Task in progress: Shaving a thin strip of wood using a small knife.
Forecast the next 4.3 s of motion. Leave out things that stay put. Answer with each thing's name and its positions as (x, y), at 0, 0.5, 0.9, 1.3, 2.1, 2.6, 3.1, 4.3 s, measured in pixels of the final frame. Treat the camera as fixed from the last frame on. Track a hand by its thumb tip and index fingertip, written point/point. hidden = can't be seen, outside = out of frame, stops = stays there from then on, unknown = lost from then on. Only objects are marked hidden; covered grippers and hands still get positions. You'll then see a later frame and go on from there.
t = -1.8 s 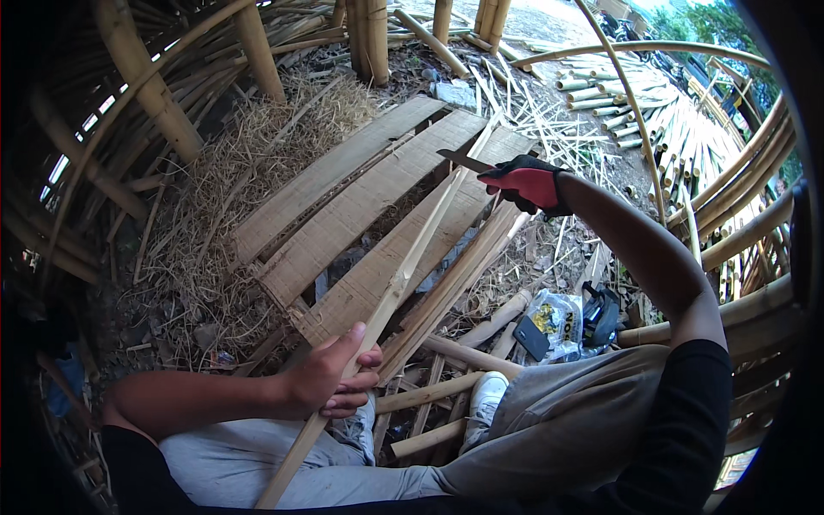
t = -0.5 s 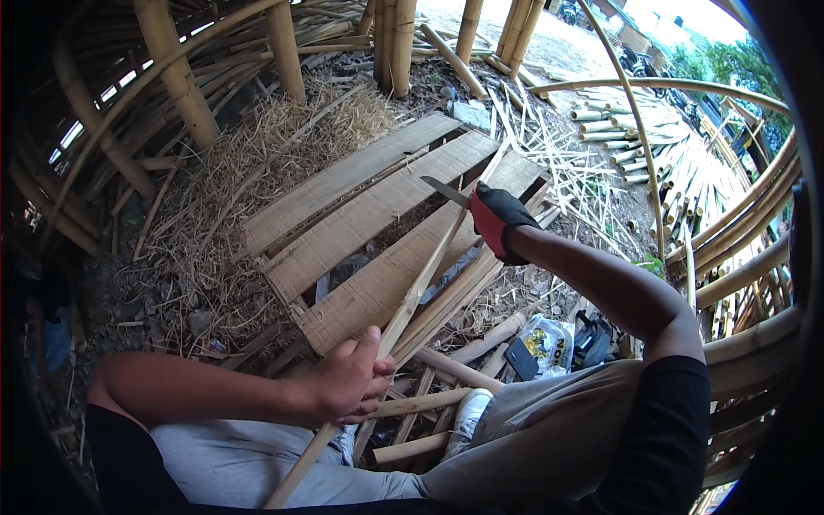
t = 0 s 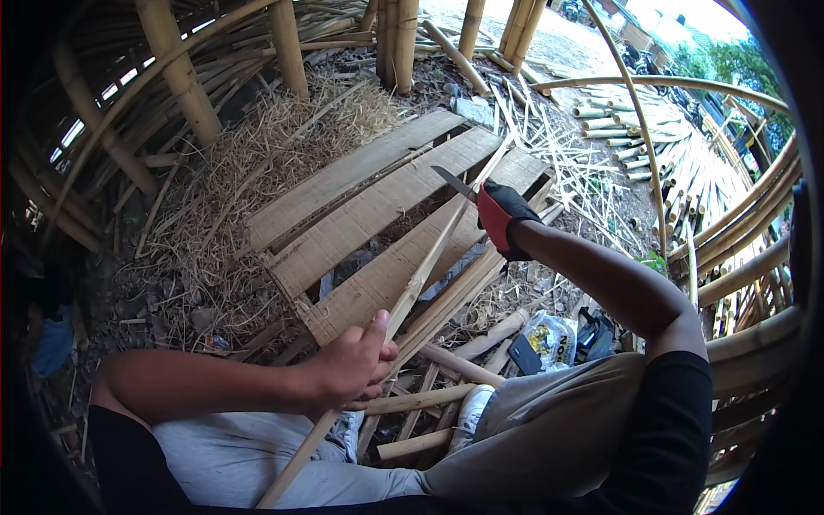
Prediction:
long thin bamboo strip: (407, 299) (401, 303) (405, 298) (402, 299) (407, 300) (408, 291) (394, 284) (403, 291)
small knife: (469, 193) (467, 199) (486, 159) (464, 192) (506, 164) (476, 189) (460, 186) (477, 173)
left hand: (390, 317)/(384, 363) (393, 320)/(386, 362) (391, 304)/(383, 350) (386, 311)/(378, 357) (386, 311)/(378, 360) (383, 304)/(375, 354) (378, 296)/(369, 345) (380, 303)/(374, 352)
right hand: (485, 189)/(486, 209) (491, 186)/(490, 205) (495, 161)/(497, 189) (487, 198)/(490, 217) (492, 194)/(501, 215) (490, 188)/(498, 218) (465, 201)/(471, 211) (475, 190)/(485, 197)

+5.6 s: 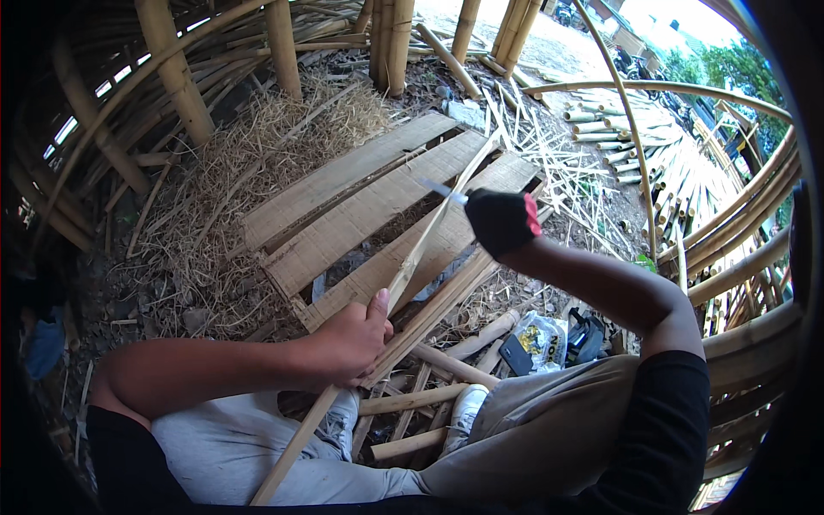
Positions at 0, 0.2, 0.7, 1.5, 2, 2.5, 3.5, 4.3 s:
long thin bamboo strip: (399, 283) (421, 284) (404, 293) (403, 287) (407, 292) (408, 301) (404, 305) (411, 313)
small knife: (457, 198) (493, 166) (439, 227) (443, 216) (454, 211) (427, 272) (437, 248) (492, 183)
left hand: (388, 294)/(381, 338) (396, 293)/(389, 338) (390, 299)/(383, 344) (389, 289)/(385, 336) (391, 295)/(384, 344) (381, 317)/(378, 360) (377, 321)/(376, 369) (389, 322)/(384, 374)
right hand: (487, 207)/(489, 215) (498, 184)/(499, 188) (467, 220)/(475, 224) (469, 222)/(477, 227) (464, 227)/(478, 227) (441, 279)/(462, 271) (464, 246)/(459, 241) (508, 195)/(501, 193)

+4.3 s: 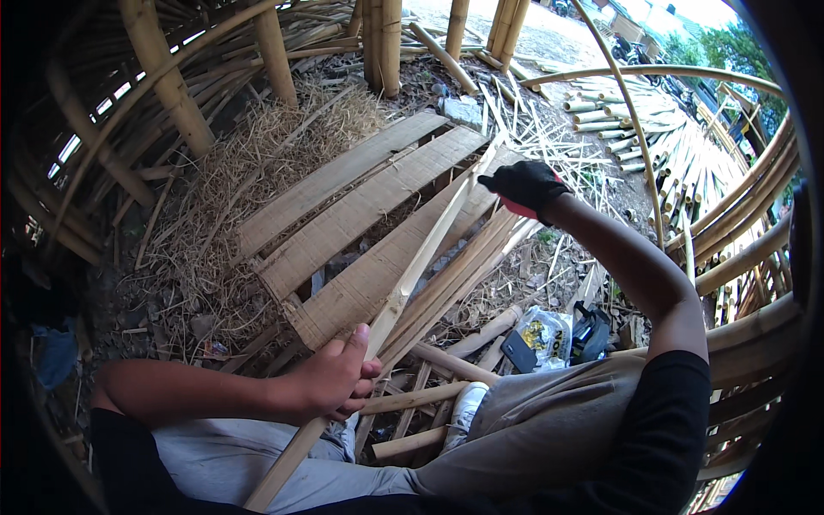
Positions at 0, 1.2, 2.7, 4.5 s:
long thin bamboo strip: (390, 313) (400, 305) (429, 306) (413, 280)
small knife: (478, 179) (458, 195) (455, 253) (446, 243)
left hand: (369, 322)/(366, 373) (374, 330)/(386, 368) (423, 352)/(426, 377) (375, 325)/(381, 364)
right hand: (494, 190)/(488, 188) (461, 207)/(472, 213) (444, 266)/(447, 285) (456, 254)/(458, 255)

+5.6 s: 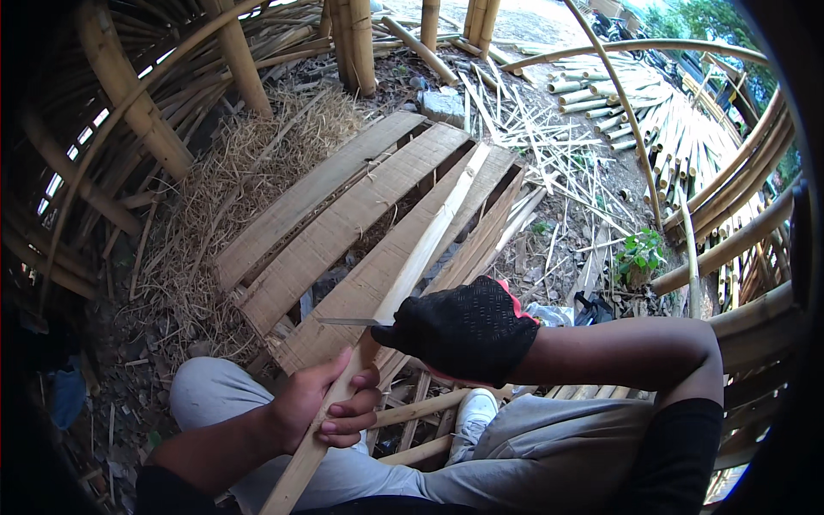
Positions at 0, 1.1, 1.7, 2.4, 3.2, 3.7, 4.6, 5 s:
long thin bamboo strip: (388, 309) (371, 351) (374, 354) (363, 358) (350, 364) (354, 352) (379, 368) (402, 372)
small knife: (375, 323) (431, 238) (466, 200) (404, 296) (373, 329) (430, 199) (442, 251) (563, 148)
left hand: (347, 346)/(354, 386) (358, 364)/(360, 403) (352, 372)/(353, 411) unknown
right hand: (417, 342)/(402, 326) (458, 250)/(453, 248) (464, 222)/(482, 217) (420, 281)/(445, 270) (393, 342)/(409, 329) (445, 198)/(448, 194) (457, 258)/(467, 252) (560, 154)/(573, 155)

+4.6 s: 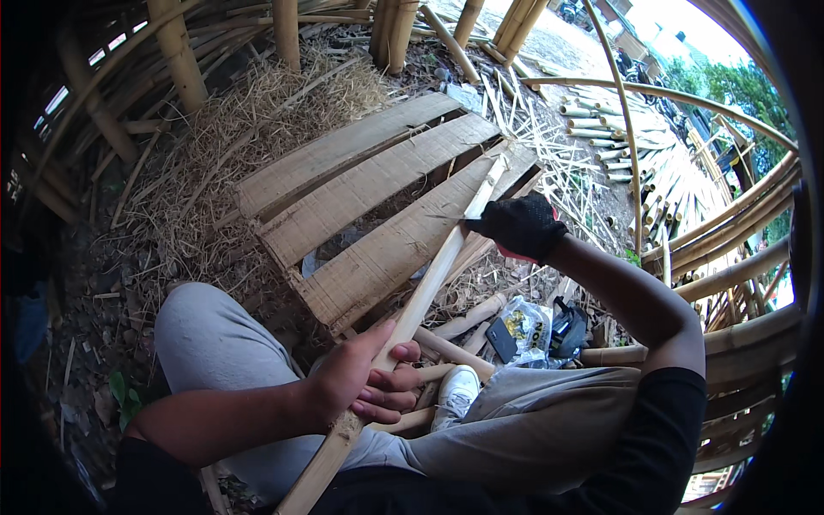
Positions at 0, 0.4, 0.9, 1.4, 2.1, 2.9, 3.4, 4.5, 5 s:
long thin bamboo strip: (417, 306) (442, 310) (424, 297) (430, 300) (409, 299) (413, 302) (408, 300) (405, 292) (394, 289)
small knife: (463, 220) (574, 160) (448, 255) (497, 187) (474, 182) (533, 155) (435, 238) (509, 137) (555, 122)
left hand: (396, 321)/(394, 356) (415, 332)/(411, 370) (399, 315)/(396, 353) (406, 316)/(403, 354) (387, 312)/(387, 353) (391, 316)/(392, 359) (387, 314)/(388, 354) (382, 310)/(384, 353) (374, 303)/(375, 346)
right hand: (478, 228)/(484, 226) (570, 164)/(580, 168) (460, 263)/(480, 256) (508, 196)/(517, 195) (483, 194)/(494, 194) (537, 163)/(545, 166) (449, 245)/(476, 235) (520, 144)/(528, 145) (562, 145)/(556, 121)

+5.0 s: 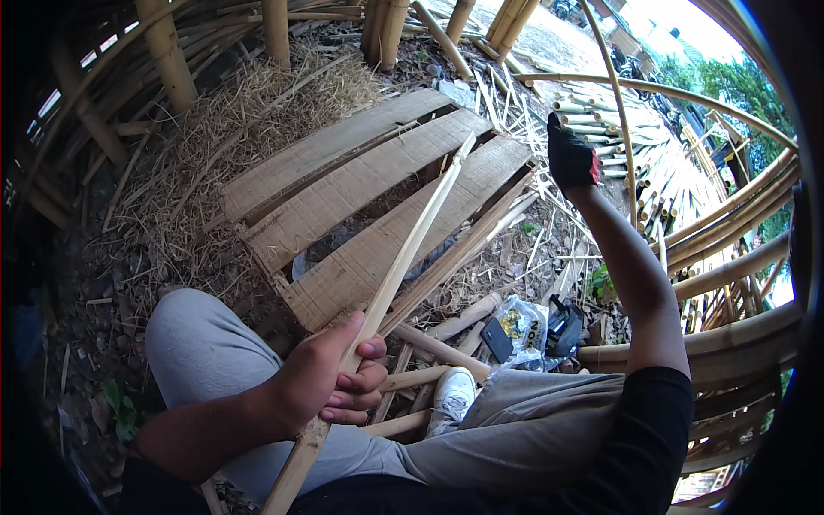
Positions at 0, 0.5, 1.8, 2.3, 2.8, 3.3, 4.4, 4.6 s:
small knife: (552, 118) (559, 148) (405, 122) (343, 155) (399, 101) (484, 91) (447, 114) (407, 151)
right hand: (560, 142)/(553, 117) (582, 164)/(570, 141) (429, 136)/(426, 126) (360, 161)/(361, 147) (404, 117)/(403, 104) (484, 107)/(495, 109) (471, 126)/(454, 114) (443, 149)/(421, 142)

